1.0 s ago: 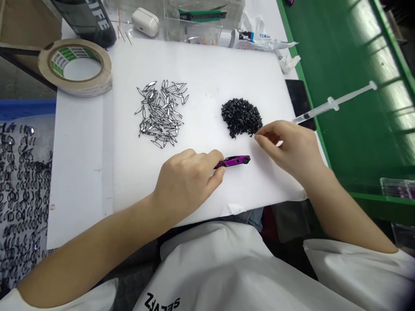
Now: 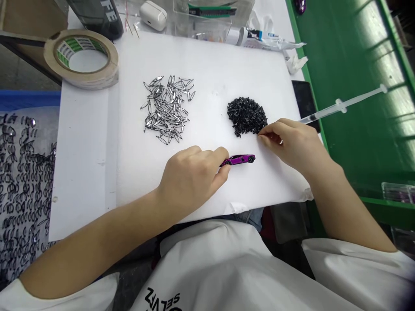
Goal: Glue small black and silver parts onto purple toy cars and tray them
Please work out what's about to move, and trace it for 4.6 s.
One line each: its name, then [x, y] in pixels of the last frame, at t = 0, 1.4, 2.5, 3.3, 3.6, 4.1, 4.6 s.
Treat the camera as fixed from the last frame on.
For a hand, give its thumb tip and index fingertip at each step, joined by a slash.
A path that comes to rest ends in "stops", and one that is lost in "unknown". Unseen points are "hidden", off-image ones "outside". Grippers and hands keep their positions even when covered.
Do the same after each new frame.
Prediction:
purple toy car: [235, 161] [236, 161] [233, 168] stops
white tissue: [236, 207] [236, 207] [236, 207] [232, 231] [231, 228] [228, 217] [232, 210]
small silver window part: hidden hidden [224, 145] [242, 239] [243, 237] [262, 230] [263, 158]
tiny black part: [258, 134] [247, 126] hidden hidden hidden hidden hidden
left hand: [224, 163]/[221, 162] [224, 166]/[222, 163] [210, 210]/[204, 196] [247, 248]/[235, 242] [247, 245]/[236, 237] [238, 238]/[234, 235] [227, 183]/[230, 163]
right hand: [264, 135]/[260, 136] [254, 130]/[249, 133] [233, 141]/[239, 147] [246, 237]/[246, 239] [246, 238]/[245, 236] [272, 228]/[272, 234] [273, 161]/[271, 161]

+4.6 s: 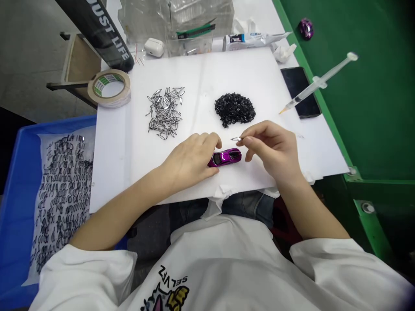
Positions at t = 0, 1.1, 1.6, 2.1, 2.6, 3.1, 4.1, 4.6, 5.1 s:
purple toy car: [224, 157] [224, 157] [225, 158] [225, 160] [225, 161] [225, 163] hidden outside hidden
small silver window part: [236, 139] [225, 150] hidden hidden hidden hidden hidden hidden hidden
left hand: [215, 168]/[216, 150] [214, 150]/[217, 153] [211, 156]/[215, 157] [212, 157]/[217, 160] [214, 164]/[218, 152] [213, 166]/[220, 151] unknown
right hand: [244, 140]/[244, 141] [233, 149]/[230, 147] [240, 144]/[233, 138] [240, 148]/[231, 141] [234, 162]/[226, 151] [230, 166]/[227, 158] unknown

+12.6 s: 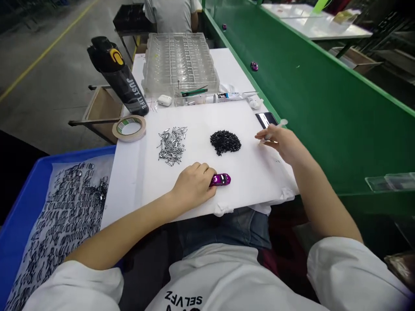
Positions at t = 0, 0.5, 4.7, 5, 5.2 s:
purple toy car: [219, 180] [217, 186] [227, 177] stops
clear glue syringe: [272, 132] [285, 129] hidden [276, 132] [276, 132]
left hand: [212, 183]/[213, 177] [227, 191]/[224, 168] [216, 177]/[215, 175] stops
right hand: [264, 126]/[258, 136] [286, 116]/[275, 131] unknown

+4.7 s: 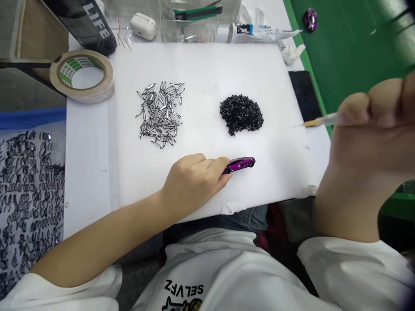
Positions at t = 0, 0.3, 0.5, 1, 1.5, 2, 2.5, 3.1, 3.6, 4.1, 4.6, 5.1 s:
white tissue: [230, 208] [230, 208] [230, 208] [230, 208] [230, 208] [230, 208] [230, 208] [230, 208] [230, 208] [230, 208] [221, 227] [226, 222]
small silver window part: hidden hidden hidden hidden hidden hidden hidden hidden [181, 115] [262, 231] [235, 235] [236, 232]
tiny black part: hidden hidden hidden [234, 134] [240, 146] [234, 172] [232, 172] hidden hidden hidden hidden hidden
left hand: [228, 170]/[225, 165] [227, 172]/[225, 166] [227, 173]/[226, 165] [227, 173]/[226, 166] [225, 172]/[226, 164] [225, 171]/[224, 165] [226, 172]/[224, 165] [224, 214]/[226, 195] [214, 212]/[207, 197] [214, 208]/[210, 200] [209, 228]/[211, 230] [235, 232]/[230, 226]

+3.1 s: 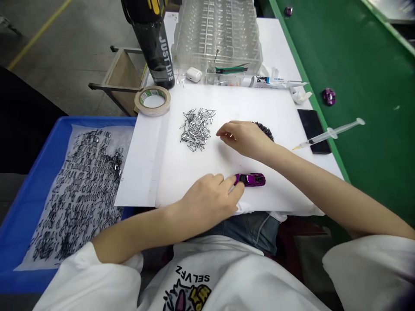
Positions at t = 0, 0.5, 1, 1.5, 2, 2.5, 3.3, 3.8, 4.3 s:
white tissue: [243, 208] [243, 208] [243, 208] [231, 223] [235, 221] [234, 219] [243, 206] stops
small silver window part: hidden [212, 130] [267, 228] [243, 233] [244, 230] [251, 209] [264, 171] [258, 171] hidden
left hand: [237, 206]/[239, 192] [225, 216]/[220, 202] [225, 213]/[222, 206] [220, 224]/[221, 229] [243, 231]/[239, 228] [241, 231]/[242, 226] [239, 183]/[249, 168] [252, 171]/[256, 171] [244, 172]/[251, 172]
right hand: [225, 137]/[219, 138] [219, 131]/[216, 133] [270, 229]/[269, 224] [250, 234]/[245, 234] [249, 232]/[248, 230] [248, 229]/[245, 230] [272, 170]/[267, 169] [263, 170]/[260, 170] [270, 168]/[261, 166]

